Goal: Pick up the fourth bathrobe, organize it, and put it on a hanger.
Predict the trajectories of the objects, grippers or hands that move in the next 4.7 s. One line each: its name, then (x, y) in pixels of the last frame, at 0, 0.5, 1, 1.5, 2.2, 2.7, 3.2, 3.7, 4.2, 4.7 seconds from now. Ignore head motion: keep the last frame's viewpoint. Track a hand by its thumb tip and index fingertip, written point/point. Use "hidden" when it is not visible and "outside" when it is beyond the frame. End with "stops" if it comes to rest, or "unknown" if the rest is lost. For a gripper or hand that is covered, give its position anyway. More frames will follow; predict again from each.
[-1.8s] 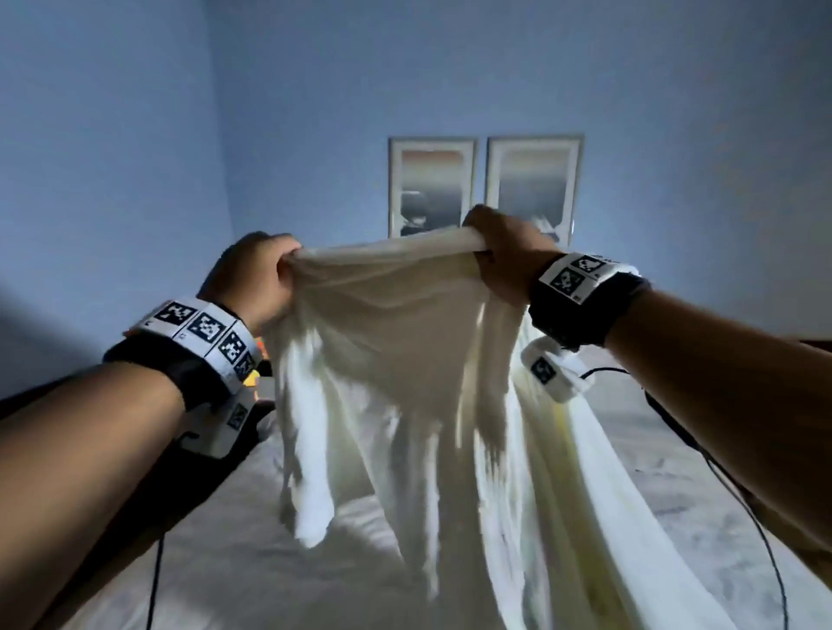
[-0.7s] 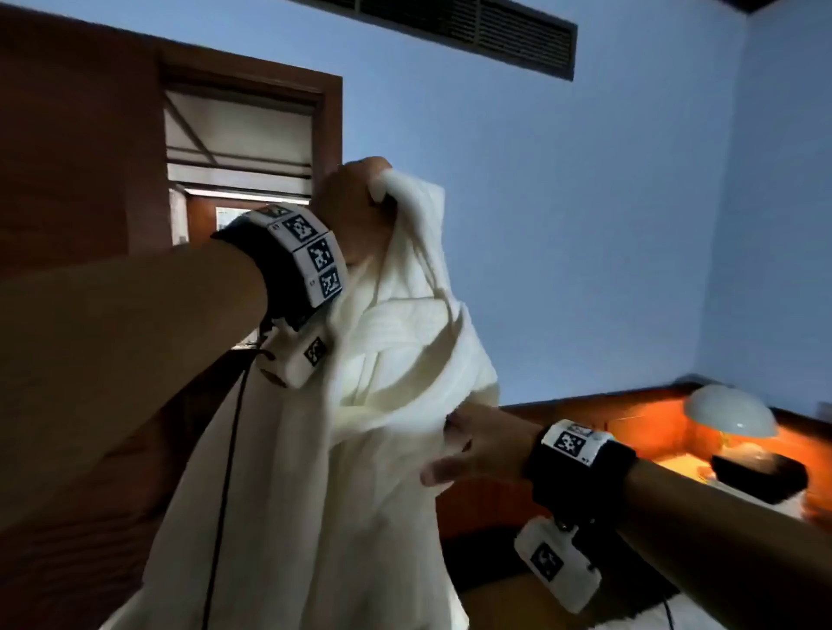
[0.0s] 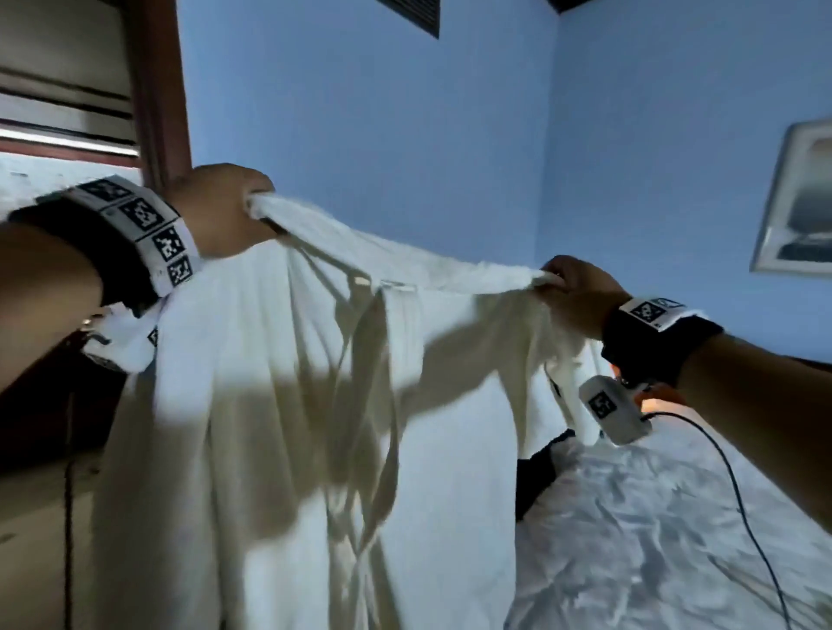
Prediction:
white bathrobe: (358, 422) outside hidden hidden hidden hidden hidden hidden hidden hidden
left hand: (291, 228)/(270, 228) (407, 282)/(400, 280) unknown
right hand: (535, 286)/(542, 290) outside unknown

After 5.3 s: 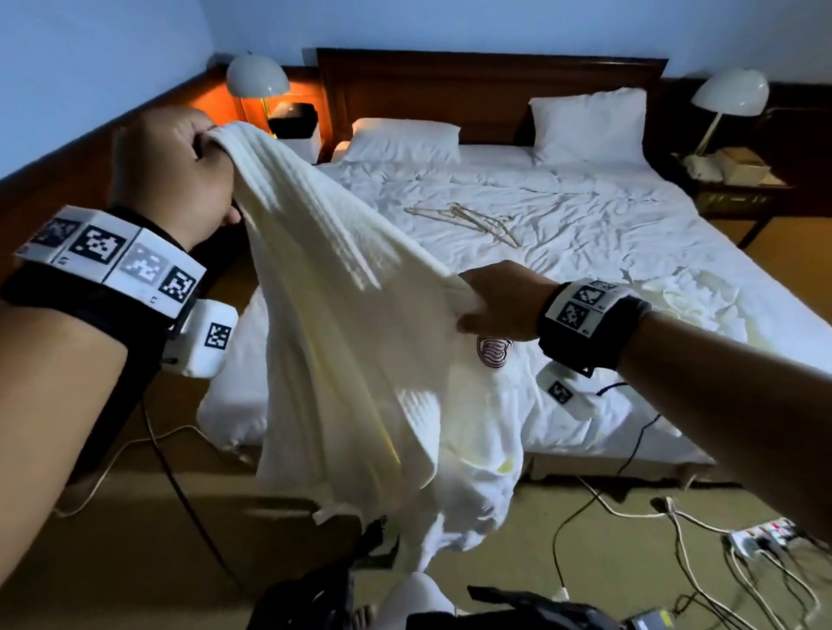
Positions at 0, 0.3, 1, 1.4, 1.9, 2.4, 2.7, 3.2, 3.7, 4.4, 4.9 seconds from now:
white bathrobe: (383, 364) (400, 360) (374, 314) (341, 327) (376, 332) (509, 346) (564, 335) (557, 367) (558, 382) (605, 377) (601, 390)
left hand: (213, 136)/(222, 174) (237, 164)/(250, 199) (240, 59)/(249, 87) (337, 138)/(340, 156) (366, 255)/(364, 263) (487, 317)/(491, 303) (491, 247)/(471, 264) (477, 253)/(437, 270) (489, 295)/(450, 303) (543, 269)/(555, 265) (608, 220)/(615, 216)
right hand: (458, 320)/(452, 291) (494, 262)/(502, 249) (349, 201)/(370, 158) (361, 229)/(368, 226) (407, 239)/(394, 233) (540, 255)/(520, 248) (630, 246)/(632, 235) (666, 261)/(684, 260) (663, 275)/(660, 280) (653, 258)/(631, 262) (610, 268)/(615, 251)

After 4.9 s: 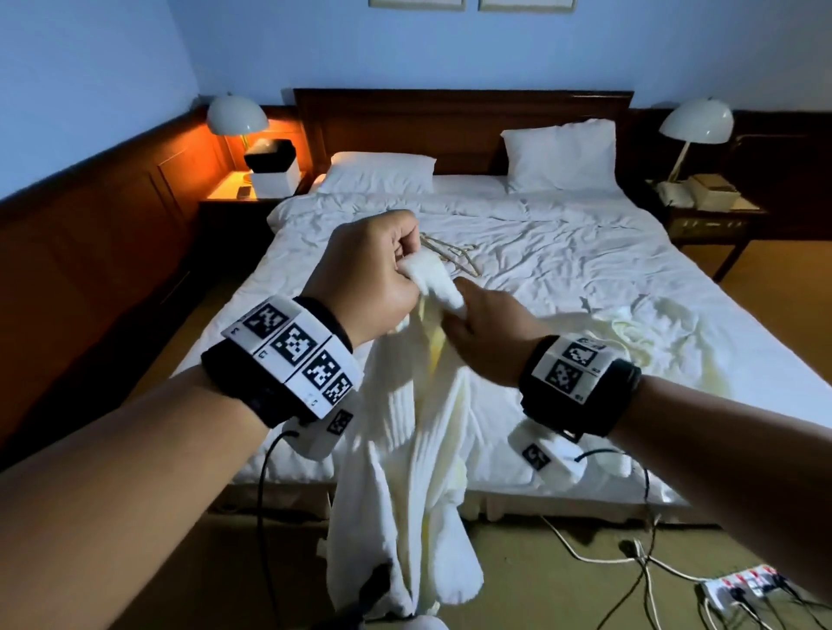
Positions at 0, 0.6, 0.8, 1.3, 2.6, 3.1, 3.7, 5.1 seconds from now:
white bathrobe: (410, 448) (417, 432) (397, 447) (374, 457) (374, 448) (377, 468) (400, 416) (402, 376)
left hand: (408, 270)/(406, 267) (308, 293)/(324, 287) (327, 281)/(360, 268) (305, 334)/(332, 314) (242, 386)/(237, 394) (252, 297)/(283, 311) (271, 366)/(268, 378) (335, 255)/(326, 242)
right hand: (437, 315)/(451, 296) (484, 325)/(493, 323) (441, 433)/(453, 433) (392, 371)/(400, 378) (371, 325)/(379, 322) (260, 398)/(292, 361) (321, 306)/(328, 305) (419, 236)/(422, 229)

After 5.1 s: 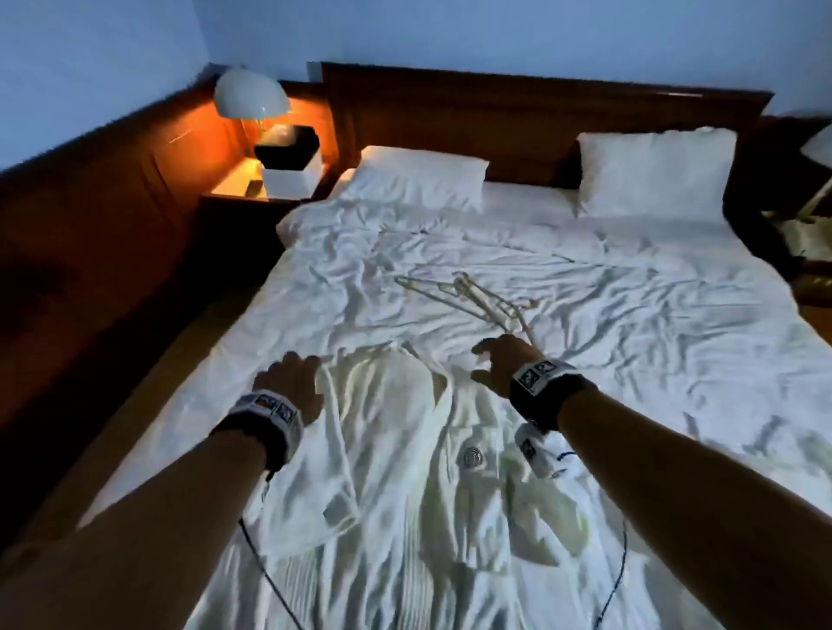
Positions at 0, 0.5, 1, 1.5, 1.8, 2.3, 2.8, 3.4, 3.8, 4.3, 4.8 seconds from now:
white bathrobe: (416, 494) (416, 494) (416, 494) (414, 463) (415, 440) (412, 447) (408, 442) (404, 440) (400, 435) (397, 433) (396, 426)
beige plastic hanger: (502, 307) (502, 307) (498, 309) (476, 342) (418, 374) (410, 377) (386, 388) (368, 390) (384, 407) (386, 392) (387, 393)
left hand: (327, 394)/(315, 362) (380, 392)/(378, 377) (383, 413)/(389, 394) (349, 375)/(342, 371) (361, 349)/(351, 364) (370, 385)/(380, 376) (384, 392)/(392, 372) (355, 377)/(369, 367) (374, 402)/(389, 392) (378, 392)/(374, 382) (380, 393)/(380, 383)
right hand: (469, 374)/(474, 350) (485, 384)/(489, 377) (506, 360)/(519, 344) (513, 361)/(522, 377) (452, 390)/(466, 397) (436, 401)/(443, 403) (422, 430)/(416, 414) (451, 389)/(458, 392) (413, 373)/(403, 362) (403, 361)/(403, 363) (403, 356)/(404, 358)

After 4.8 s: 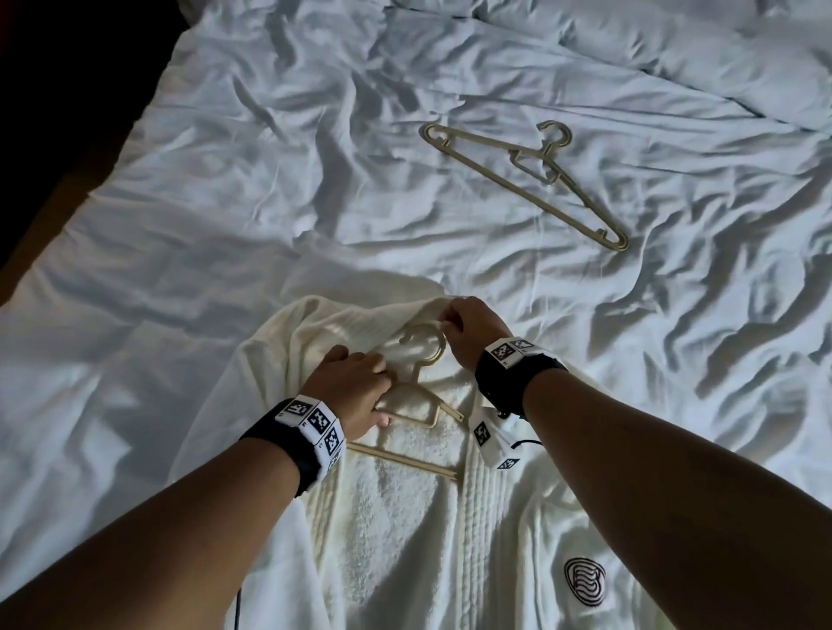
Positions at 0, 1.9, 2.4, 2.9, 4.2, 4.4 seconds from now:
left hand: (395, 415)/(392, 384) (378, 362)/(380, 328) (379, 383)/(388, 340) (383, 397)/(393, 348) unknown
right hand: (441, 324)/(443, 330) (429, 348)/(408, 338) (441, 368)/(442, 328) (445, 358)/(451, 351) unknown

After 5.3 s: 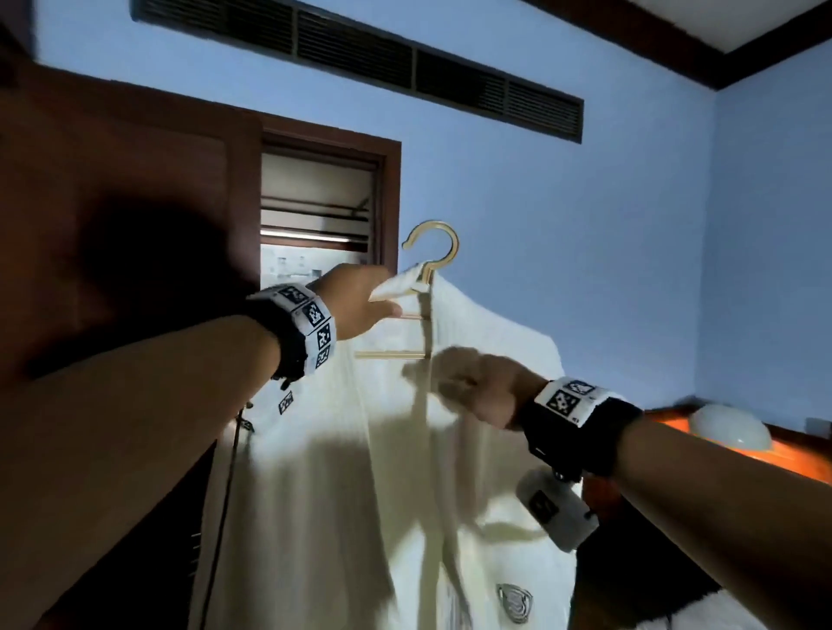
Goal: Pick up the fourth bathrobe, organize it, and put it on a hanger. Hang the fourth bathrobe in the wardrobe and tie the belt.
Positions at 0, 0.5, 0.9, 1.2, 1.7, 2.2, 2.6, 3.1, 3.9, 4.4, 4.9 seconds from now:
white bathrobe: (397, 474) (326, 445) (377, 447) (418, 447) (407, 446) (256, 482) outside hidden hidden hidden outside
beige plastic hanger: (416, 321) (350, 323) (365, 334) (400, 362) (398, 336) (249, 359) outside hidden hidden hidden outside
left hand: (402, 307)/(388, 300) (329, 330)/(313, 289) (279, 357)/(265, 329) (267, 311)/(252, 327) (342, 344)/(319, 334) (183, 351)/(136, 361) outside unknown
right hand: (443, 382)/(442, 382) (371, 304)/(400, 317) (387, 313)/(412, 321) (419, 342)/(431, 336) (414, 319)/(434, 332) (302, 354)/(312, 363) (54, 325)/(77, 335) unknown

